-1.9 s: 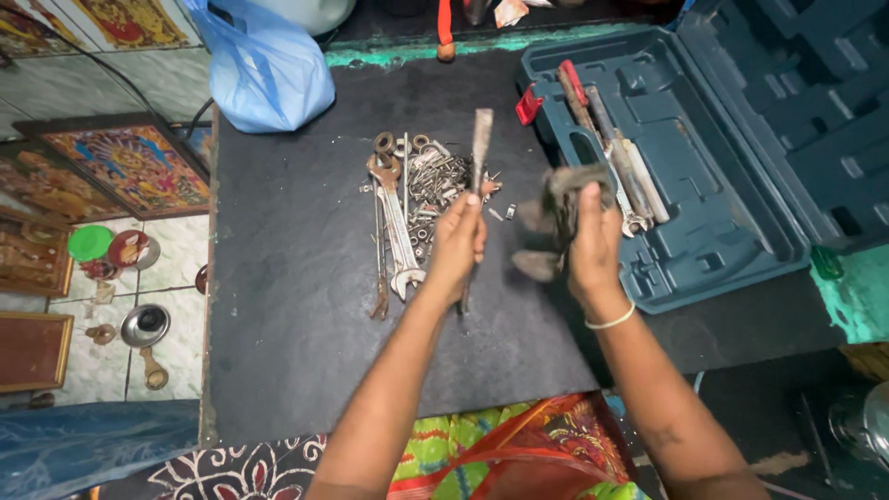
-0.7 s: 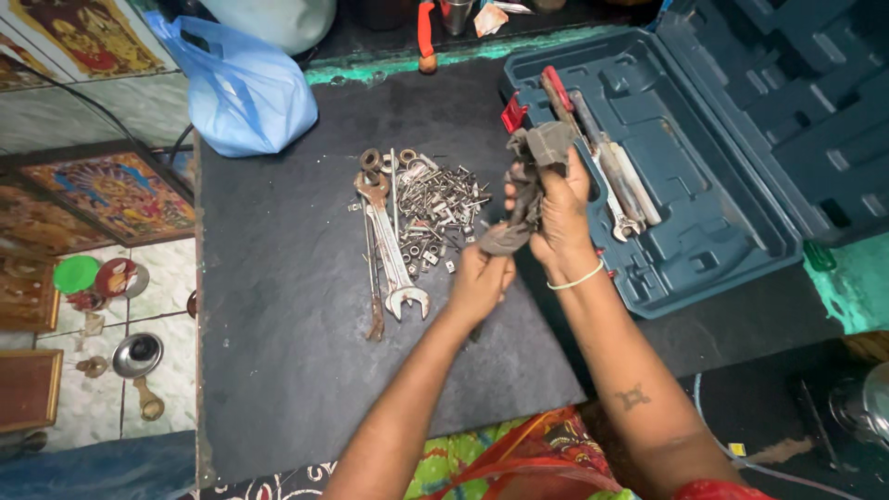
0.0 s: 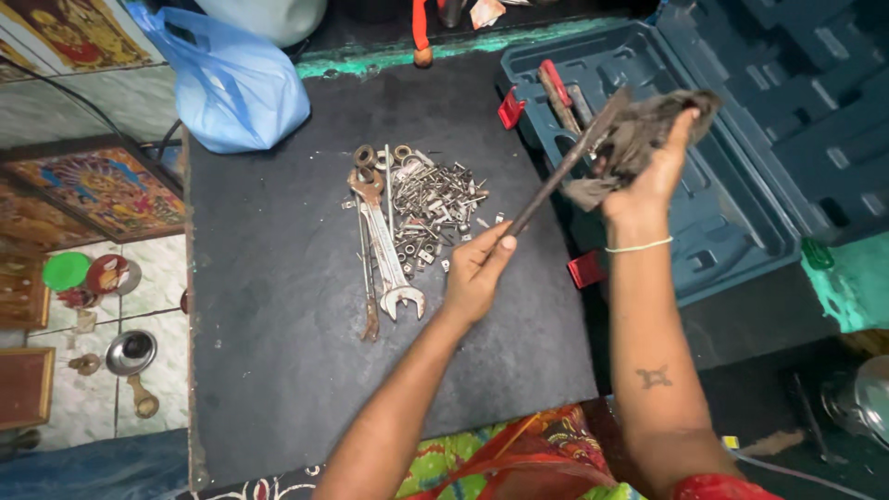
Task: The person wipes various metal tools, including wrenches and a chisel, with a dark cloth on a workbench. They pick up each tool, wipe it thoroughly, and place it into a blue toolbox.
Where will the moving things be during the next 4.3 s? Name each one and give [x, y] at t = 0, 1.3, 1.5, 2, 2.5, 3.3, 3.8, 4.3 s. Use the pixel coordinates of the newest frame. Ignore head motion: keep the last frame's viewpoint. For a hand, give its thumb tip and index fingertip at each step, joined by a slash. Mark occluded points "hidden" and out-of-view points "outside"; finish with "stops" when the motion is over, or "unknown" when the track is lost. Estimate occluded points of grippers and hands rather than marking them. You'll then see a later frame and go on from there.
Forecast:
flat metal chisel: [550, 186] [464, 247] [427, 232] [433, 228] [461, 238] [455, 239] [485, 259] [442, 255]
dark grey cloth: [636, 142] [495, 265] [516, 278] [503, 291] [458, 289] [440, 341] [490, 212] [495, 270]
left hand: [510, 242]/[516, 226] [421, 211]/[443, 206] [362, 201]/[381, 188] [428, 206]/[442, 186] [455, 216]/[474, 194] [448, 216]/[470, 192] [480, 229]/[495, 230] [427, 208]/[445, 202]
right hand: [691, 112]/[646, 99] [469, 272]/[476, 261] [495, 287]/[499, 278] [513, 263]/[489, 263] [468, 304]/[466, 280] [458, 351]/[447, 325] [510, 226]/[505, 196] [504, 288]/[501, 265]

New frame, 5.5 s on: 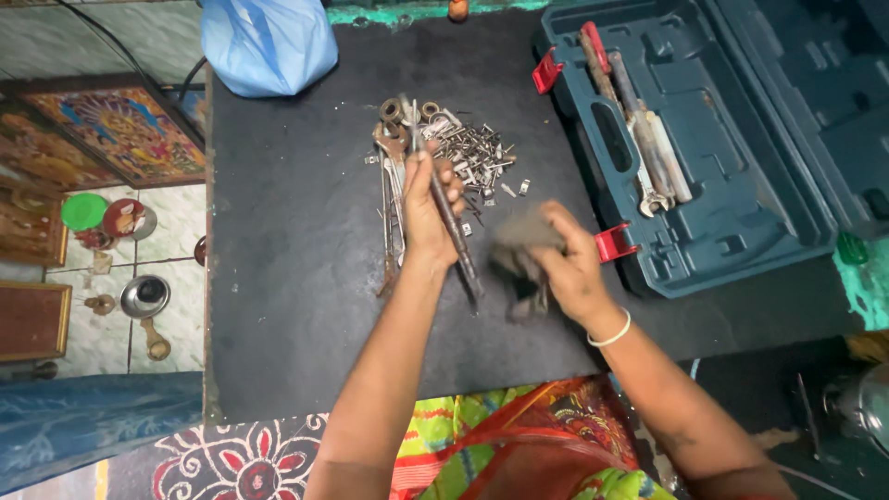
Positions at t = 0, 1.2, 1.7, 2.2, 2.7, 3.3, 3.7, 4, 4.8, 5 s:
flat metal chisel: [442, 203] [456, 217] [479, 210] [528, 198] [440, 217] [569, 202] [509, 137] [584, 54] [662, 94] [651, 113]
dark grey cloth: [524, 250] [443, 206] [498, 193] [540, 178] [489, 251] [604, 214] [555, 218] [514, 218] [496, 216] [498, 216]
left hand: [423, 160]/[434, 149] [439, 168]/[465, 154] [456, 168]/[477, 142] [497, 176]/[513, 148] [379, 115]/[406, 125] [596, 192]/[603, 185] [524, 115]/[531, 119] [601, 5]/[592, 27] [686, 59]/[662, 53] [658, 81]/[638, 22]
right hand: [529, 254]/[515, 231] [459, 220]/[461, 192] [490, 203]/[486, 193] [545, 155]/[515, 165] [464, 250]/[468, 225] [556, 212]/[545, 199] [510, 227]/[527, 212] [501, 237]/[508, 225] [513, 226]/[513, 215] [516, 224]/[518, 213]

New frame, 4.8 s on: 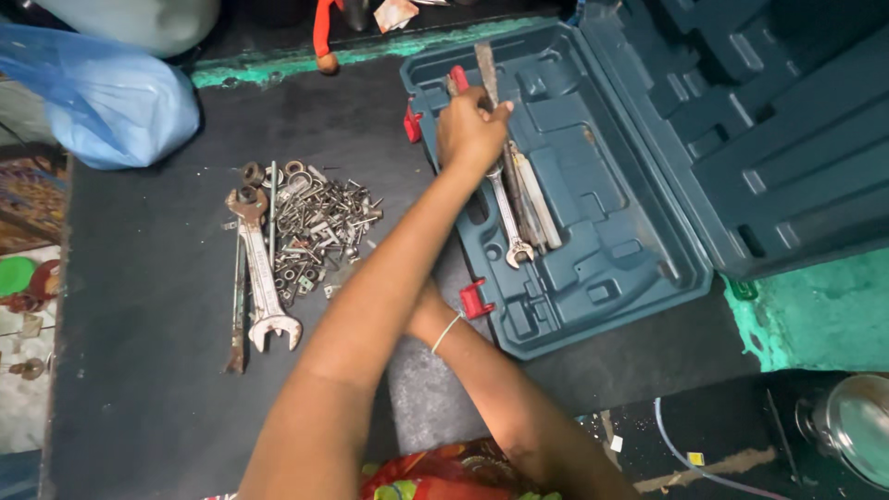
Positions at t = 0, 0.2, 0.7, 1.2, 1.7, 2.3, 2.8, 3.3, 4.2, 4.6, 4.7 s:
flat metal chisel: [501, 142] [499, 159] [500, 165] [498, 162] [493, 177] stops
dark grey cloth: [342, 281] [343, 281] [349, 276] [342, 279] [370, 298] [349, 360] [376, 265] [357, 293] [282, 295] [238, 222] [249, 189]
offset ring spanner: [240, 285] [240, 285] [240, 285] [240, 285] [240, 285] [240, 285] [244, 293] [224, 276] [270, 266] [325, 280] [320, 277]
large open-end wrench with rusty head: [261, 269] [261, 269] [261, 269] [261, 269] [261, 269] [261, 269] [261, 269] [244, 274] [157, 280] stops
left hand: [510, 109]/[490, 103] [495, 130]/[463, 74] [505, 145]/[468, 97] [504, 155]/[468, 98] [422, 262]/[374, 167] [380, 313]/[382, 278] [211, 269]/[198, 257] [191, 263]/[193, 256] [232, 254]/[238, 243] [285, 265]/[295, 245] [282, 264]/[291, 244]
right hand: [360, 290]/[364, 277] [363, 287]/[368, 274] [369, 276]/[364, 275] [363, 289]/[368, 275] [341, 286]/[371, 226] [351, 360]/[310, 306] [387, 241]/[394, 222] [364, 289]/[349, 275] [288, 308]/[275, 273] [255, 242]/[220, 211] [274, 193]/[245, 163]

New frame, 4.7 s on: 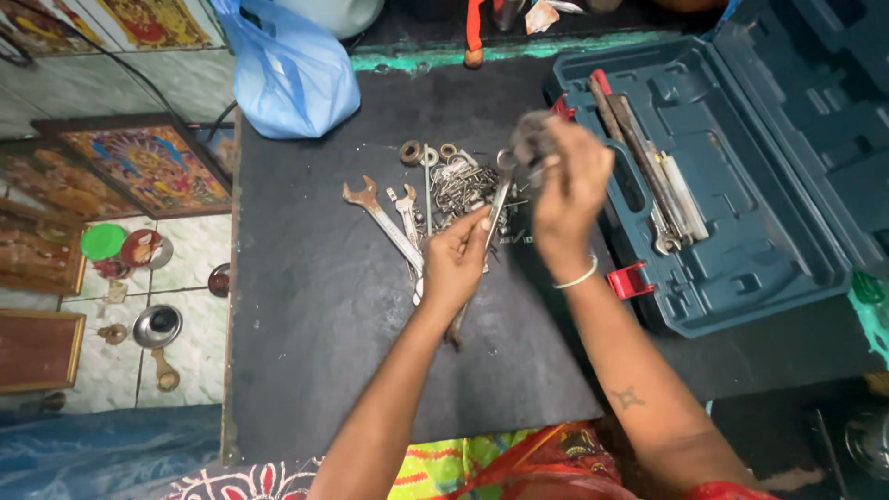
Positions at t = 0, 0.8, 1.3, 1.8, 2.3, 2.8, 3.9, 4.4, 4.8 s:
dark grey cloth: [533, 146] [634, 177] [571, 185] [546, 206] [513, 233] [458, 288] [546, 191] [561, 228] [596, 183]
offset ring spanner: [485, 246] [553, 231] [535, 213] [539, 204] [532, 181] [404, 235] [510, 261] [508, 264] [490, 254]
left hand: [489, 225]/[494, 209] [518, 257]/[520, 261] [512, 244]/[505, 241] [516, 237]/[508, 245] [479, 221]/[474, 231] [371, 189]/[398, 207] [518, 254]/[513, 284] [526, 265]/[505, 293] [510, 250]/[495, 281]
right hand: [550, 152]/[548, 121] [695, 140]/[663, 145] [602, 141]/[582, 128] [578, 158]/[567, 153] [527, 190]/[514, 181] [433, 280]/[424, 275] [536, 191]/[550, 157] [554, 190]/[557, 197] [628, 161]/[606, 146]

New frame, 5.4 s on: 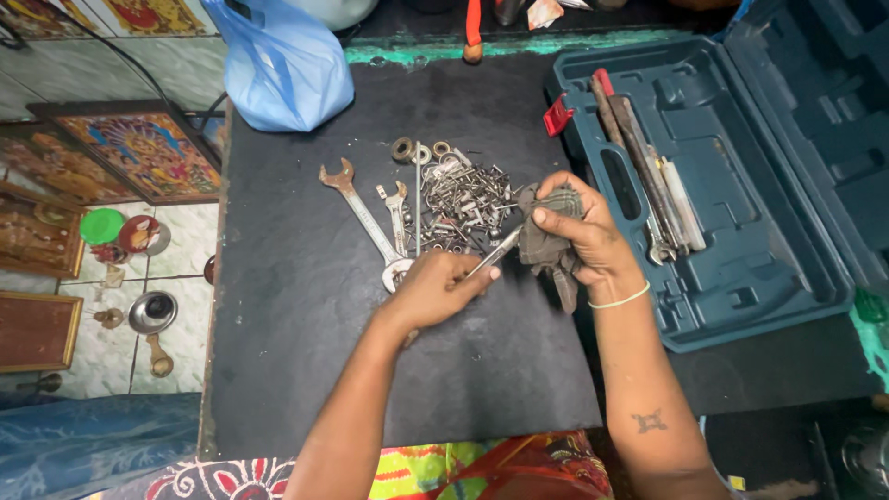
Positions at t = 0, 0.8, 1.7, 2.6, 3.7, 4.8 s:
dark grey cloth: [550, 236] [513, 201] [518, 239] [493, 275] [485, 278] [472, 284]
offset ring spanner: [483, 264] [482, 261] [497, 255] [470, 226] [438, 236] [384, 254]
left hand: [494, 274]/[476, 290] [496, 265]/[485, 272] [508, 259]/[508, 279] [445, 217]/[456, 211] [423, 211]/[436, 208] [366, 196]/[394, 184]
right hand: [537, 214]/[546, 195] [504, 201]/[511, 197] [524, 197]/[519, 180] [470, 242]/[462, 241] [449, 267]/[455, 238] [491, 269]/[471, 245]

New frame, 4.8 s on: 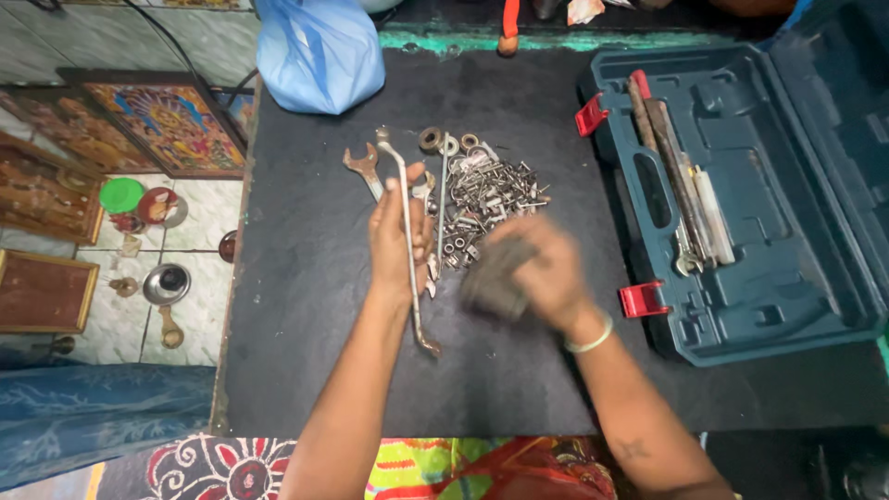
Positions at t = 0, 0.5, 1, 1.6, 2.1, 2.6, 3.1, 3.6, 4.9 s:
dark grey cloth: [497, 278] [564, 203] [557, 242] [372, 320] [418, 195] [527, 254] [633, 112] [622, 123] [645, 154]
offset ring spanner: [408, 242] [409, 241] [397, 242] [380, 250] [437, 250] [493, 149] [572, 168] [611, 171] [610, 185]
left hand: [396, 182]/[423, 171] [394, 185]/[423, 189] [373, 182]/[413, 179] [363, 188]/[384, 162] [425, 179]/[458, 150] [473, 99]/[487, 75] [575, 180]/[587, 169] [602, 192]/[602, 167] [607, 182]/[569, 126]
right hand: [518, 265]/[499, 239] [573, 211]/[567, 180] [572, 245]/[549, 213] [402, 349]/[359, 320] [442, 225]/[413, 187] [509, 273]/[527, 231] [636, 136]/[643, 105] [652, 71]/[648, 99] [643, 119]/[636, 113]

